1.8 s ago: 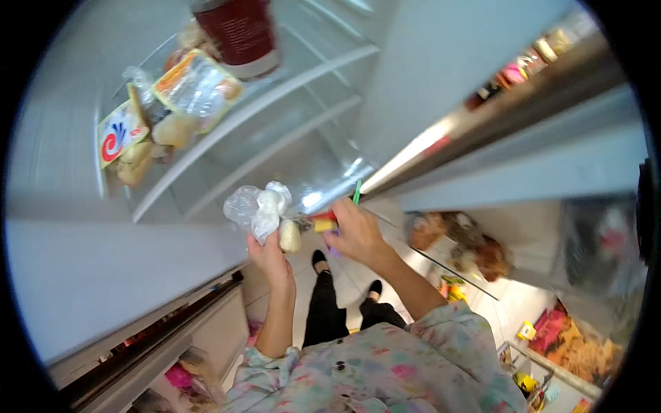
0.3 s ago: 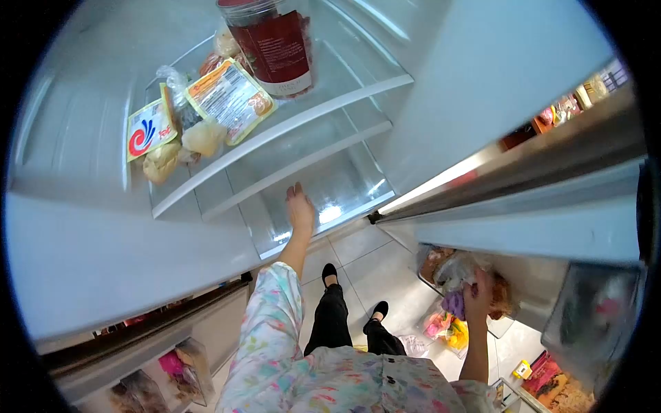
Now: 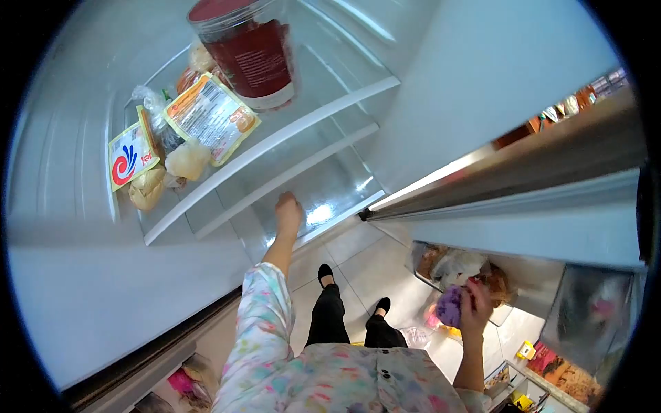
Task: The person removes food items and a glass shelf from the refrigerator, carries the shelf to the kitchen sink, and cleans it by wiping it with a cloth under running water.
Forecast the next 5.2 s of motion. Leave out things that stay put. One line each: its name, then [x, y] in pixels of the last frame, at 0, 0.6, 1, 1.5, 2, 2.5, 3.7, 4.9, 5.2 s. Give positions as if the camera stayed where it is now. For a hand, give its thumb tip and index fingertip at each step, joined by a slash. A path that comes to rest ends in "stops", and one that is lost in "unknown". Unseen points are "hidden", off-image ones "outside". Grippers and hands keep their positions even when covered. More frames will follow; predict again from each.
purple patterned cleaning cloth: [450, 307] [479, 373] [522, 350] [455, 352] [443, 313] [439, 311] [358, 242] [345, 265] [352, 293]
glass shelf with white trim: [307, 196] [307, 196] [307, 196] [307, 196] [307, 196] [298, 203] [300, 197] [283, 213] [286, 237]
left hand: [296, 202]/[294, 198] [487, 353]/[485, 351] [513, 362]/[517, 354] [460, 337]/[458, 327] [367, 300]/[361, 292] [284, 235]/[282, 228] [302, 263]/[290, 250] [292, 296]/[280, 277] [298, 325]/[286, 303]
right hand: [466, 292]/[468, 283] [495, 356]/[493, 351] [539, 343]/[536, 339] [470, 341]/[472, 329] [462, 295]/[447, 293] [467, 299]/[454, 293] [364, 231]/[362, 215] [357, 256]/[354, 226] [358, 296]/[360, 259]

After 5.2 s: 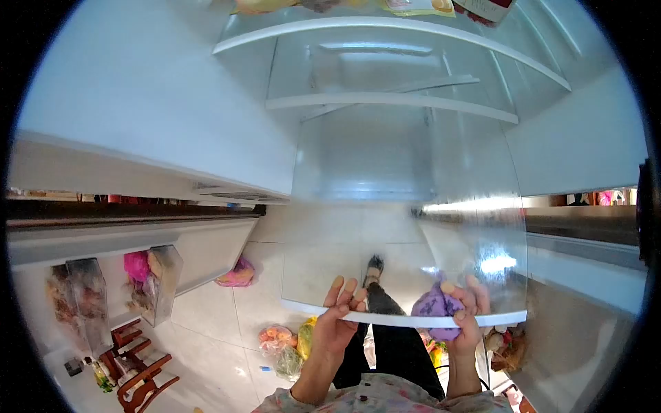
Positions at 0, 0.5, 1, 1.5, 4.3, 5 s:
purple patterned cleaning cloth: [438, 310] [415, 408] [366, 399] [376, 327] hidden [391, 277]
glass shelf with white trim: [403, 206] [386, 318] [304, 345] [280, 353] [342, 278] [299, 339]
left hand: [336, 312]/[332, 279] [331, 399]/[328, 372] [293, 407]/[288, 389] [278, 402]/[275, 396] [332, 339]/[326, 334] [304, 396]/[297, 381]
right hand: [449, 316]/[463, 277] [423, 412]/[440, 379] [351, 388]/[351, 366] [367, 317]/[374, 306] [320, 123]/[318, 112] [398, 278]/[392, 272]

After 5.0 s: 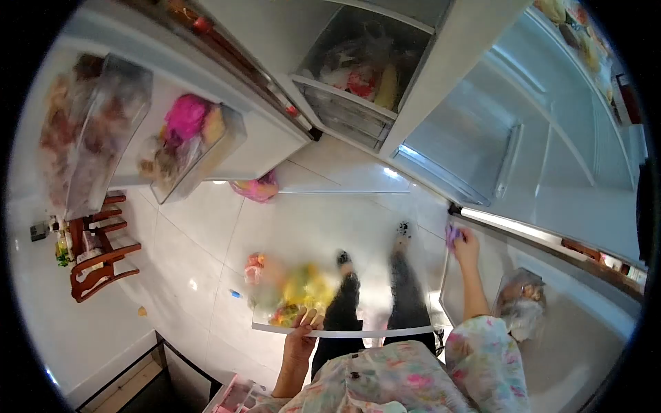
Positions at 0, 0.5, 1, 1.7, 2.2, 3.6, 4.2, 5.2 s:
purple patterned cleaning cloth: [452, 236] hidden hidden hidden [125, 218] [67, 103] [68, 84] [65, 88]
glass shelf with white trim: [339, 258] [280, 292] [230, 328] [149, 291] [103, 242] [65, 113] [67, 93] [64, 96]
left hand: [307, 330]/[305, 309] [254, 351]/[250, 337] [227, 374]/[223, 368] [156, 324]/[156, 317] [102, 281]/[106, 275] [63, 135]/[67, 132] [66, 110]/[68, 108] [65, 105]/[66, 105]
right hand: [458, 240]/[455, 233] [426, 389]/[431, 394] [423, 354]/[425, 358] [322, 300]/[324, 304] [119, 203]/[124, 209] [65, 102]/[69, 100] [67, 83]/[69, 82] [64, 87]/[65, 88]

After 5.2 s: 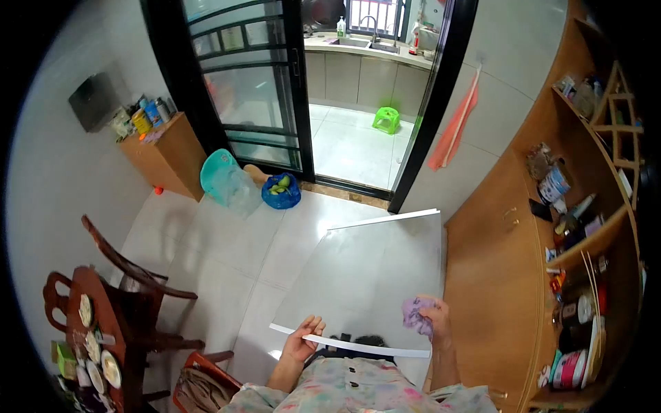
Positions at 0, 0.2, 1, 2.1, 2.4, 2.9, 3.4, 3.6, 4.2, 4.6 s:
purple patterned cleaning cloth: [417, 315] [416, 233] [393, 92] [359, 45] [355, 43] [355, 49] [381, 37] [374, 38] [353, 41] [356, 43]
glass shelf with white trim: [370, 282] [372, 212] [372, 90] [344, 35] [343, 35] [341, 40] [341, 48] [340, 49] [340, 47] [339, 39]
left hand: [307, 332]/[312, 317] [321, 265]/[324, 255] [343, 113]/[345, 114] [330, 41]/[327, 40] [328, 40]/[327, 40] [326, 39]/[324, 39] [323, 44]/[325, 44] [323, 45]/[325, 45] [324, 45]/[325, 46] [328, 38]/[327, 39]
right hand: [423, 310]/[419, 298] [418, 221]/[414, 215] [395, 85]/[392, 85] [360, 41]/[359, 42] [356, 40]/[356, 41] [353, 46]/[353, 48] [378, 35]/[379, 36] [377, 35]/[379, 37] [353, 40]/[352, 39] [354, 44]/[354, 42]

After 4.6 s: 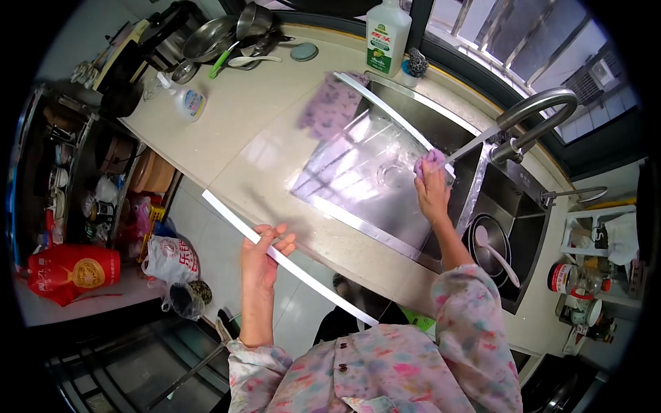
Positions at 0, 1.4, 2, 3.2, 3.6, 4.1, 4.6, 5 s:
purple patterned cleaning cloth: [431, 164] [328, 116] [412, 169] [402, 181] stops
glass shelf with white trim: [343, 193] [352, 173] [365, 170] [371, 182] [368, 181] [360, 175] [356, 172] [351, 171]
dark steel wool scrubber: hidden hidden hidden [493, 132] [468, 139] [448, 153] stops
left hand: [270, 231]/[268, 227] [304, 248]/[289, 208] [262, 205]/[269, 189] [264, 230]/[266, 213] [270, 230]/[270, 216] [267, 233]/[268, 214] stops
right hand: [418, 182]/[424, 162] [327, 132]/[325, 117] [395, 184]/[404, 166] [494, 123]/[497, 119] [468, 142]/[469, 139] [446, 154]/[445, 149] [446, 160]/[444, 152] [441, 155]/[438, 147]

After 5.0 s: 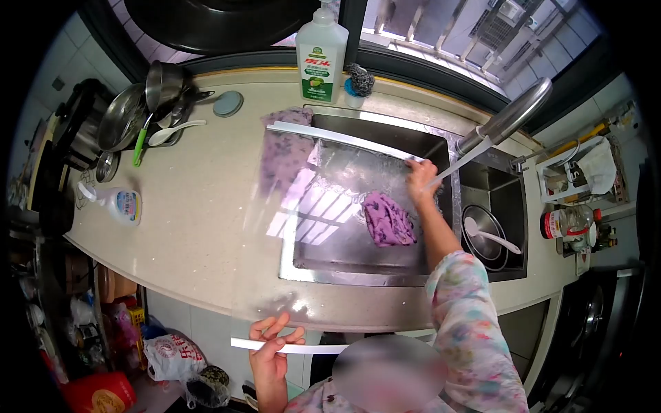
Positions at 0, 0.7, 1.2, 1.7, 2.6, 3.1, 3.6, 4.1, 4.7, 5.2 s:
glass shelf with white trim: [339, 235] [335, 237] [335, 235] [332, 236] [338, 240] [348, 238] [354, 238] [350, 231] stops
dark steel wool scrubber: [413, 165] [416, 162] [411, 161] [359, 148] [401, 158] [314, 134] [404, 159] [408, 153] [410, 145] [384, 152]
left hand: [280, 342]/[269, 318] [282, 343]/[268, 319] [285, 345]/[269, 320] [286, 344]/[272, 319] [295, 345]/[281, 320] [294, 343]/[281, 319] [295, 345]/[281, 320] [292, 341]/[277, 321] stops
right hand: [412, 171]/[406, 164] [410, 169]/[406, 160] [411, 170]/[406, 160] [363, 156]/[356, 146] [400, 172]/[395, 159] [314, 145]/[308, 137] [403, 171]/[399, 159] [404, 154]/[407, 151] [408, 149]/[410, 148] [393, 165]/[383, 153]

